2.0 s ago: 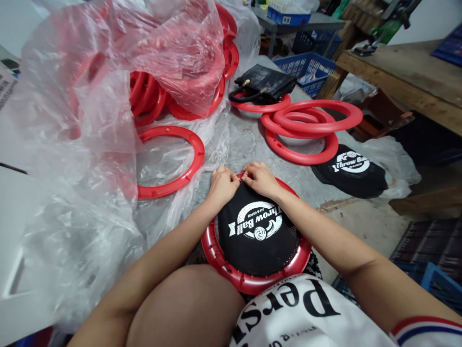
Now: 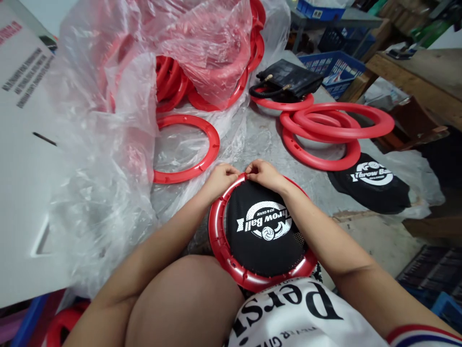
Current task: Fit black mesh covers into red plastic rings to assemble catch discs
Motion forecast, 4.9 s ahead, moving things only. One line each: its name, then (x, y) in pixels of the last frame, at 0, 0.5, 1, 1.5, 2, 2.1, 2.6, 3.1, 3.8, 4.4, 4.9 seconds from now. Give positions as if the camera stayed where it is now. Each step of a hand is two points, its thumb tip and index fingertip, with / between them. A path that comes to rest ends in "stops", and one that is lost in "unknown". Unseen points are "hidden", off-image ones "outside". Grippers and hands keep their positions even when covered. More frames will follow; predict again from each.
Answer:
red ring with black mesh cover: (263, 231) (265, 222) (252, 226) stops
left hand: (237, 177)/(240, 177) (241, 192)/(236, 194) (250, 185)/(248, 184) (249, 173)/(249, 177) (250, 175)/(250, 178) (251, 175)/(250, 178) (249, 173)/(249, 176) (248, 171)/(249, 175) (244, 176)/(244, 179) (241, 172)/(243, 176) (240, 170)/(242, 174)
right hand: (249, 175)/(247, 175) (267, 176)/(264, 172) (275, 187)/(277, 180) (277, 188)/(277, 181) (259, 173)/(260, 176) (258, 174)/(260, 177) (260, 173)/(260, 176) (260, 172)/(260, 176) (262, 170)/(257, 169) (251, 172)/(252, 176) (251, 170)/(251, 173)

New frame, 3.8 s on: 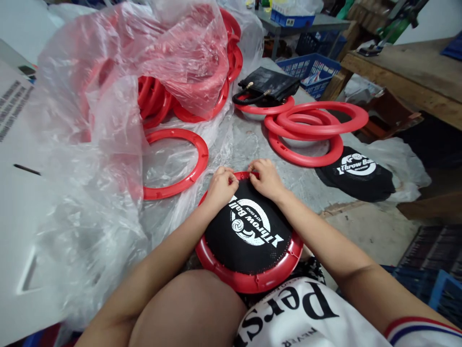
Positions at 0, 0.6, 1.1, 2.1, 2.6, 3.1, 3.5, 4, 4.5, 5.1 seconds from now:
left hand: (235, 182)/(236, 185) (232, 178)/(234, 182) (231, 177)/(233, 180) (218, 185)/(226, 186) (227, 195)/(229, 193) (226, 194)/(231, 193) (227, 185)/(228, 188) (224, 184)/(226, 186) stops
right hand: (252, 174)/(247, 173) (241, 177)/(243, 181) (241, 175)/(242, 178) (237, 185)/(235, 183) (236, 187)/(237, 185) (235, 186)/(236, 183) (234, 183)/(236, 182) (234, 181)/(236, 182) stops

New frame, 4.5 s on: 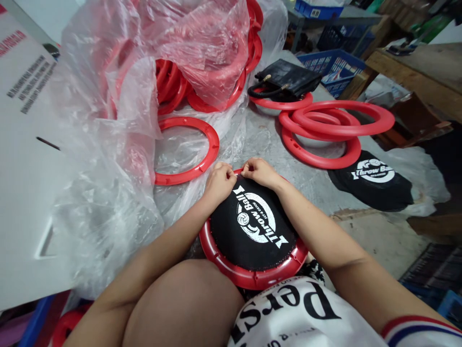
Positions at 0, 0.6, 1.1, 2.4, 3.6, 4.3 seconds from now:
red ring with black mesh cover: (254, 227) (254, 227) (254, 229) (254, 229) (255, 227) (271, 226)
left hand: (232, 176)/(233, 179) (231, 176)/(233, 179) (218, 179)/(228, 179) (225, 181)/(225, 183) (225, 180)/(224, 184) (255, 178)/(255, 179)
right hand: (243, 174)/(246, 176) (244, 173)/(245, 176) (237, 179)/(231, 178) (231, 176)/(234, 178) (232, 175)/(234, 178) (264, 174)/(263, 174)

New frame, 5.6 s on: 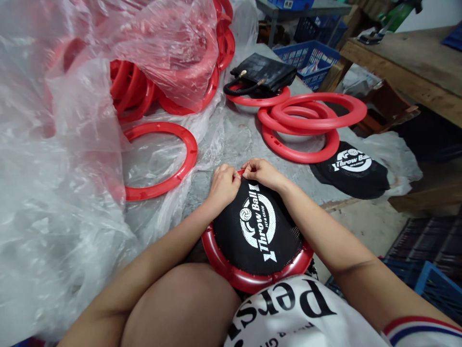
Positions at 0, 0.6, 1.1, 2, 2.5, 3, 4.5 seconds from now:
red ring with black mesh cover: (257, 229) (257, 229) (257, 230) (259, 228) (253, 211) stops
red plastic ring: (154, 161) (154, 161) (154, 161) (154, 161) (154, 161) (153, 161) (249, 205)
left hand: (236, 176)/(237, 180) (235, 175)/(237, 179) (234, 175)/(236, 179) (212, 170)/(214, 162) (227, 190)/(231, 185) (157, 194)/(166, 189) (204, 210)/(200, 208)
right hand: (244, 175)/(246, 178) (244, 175)/(248, 177) (244, 175)/(248, 177) (247, 180)/(243, 173) (249, 166)/(248, 161) (256, 162)/(253, 157) (284, 184)/(289, 178)

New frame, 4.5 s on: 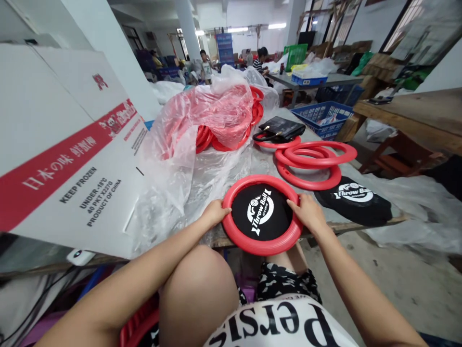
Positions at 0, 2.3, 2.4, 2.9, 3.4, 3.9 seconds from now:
red ring with black mesh cover: (261, 216) (351, 292) (337, 288) (326, 303) outside (324, 320)
left hand: (230, 210)/(228, 209) (267, 318)/(269, 268) (259, 305)/(261, 264) (250, 331)/(254, 272) outside/(294, 305) (280, 297)/(290, 272)
right hand: (289, 200)/(295, 198) outside/(437, 261) (452, 262)/(426, 260) (436, 268)/(395, 250) (423, 310)/(399, 298) (345, 301)/(342, 299)

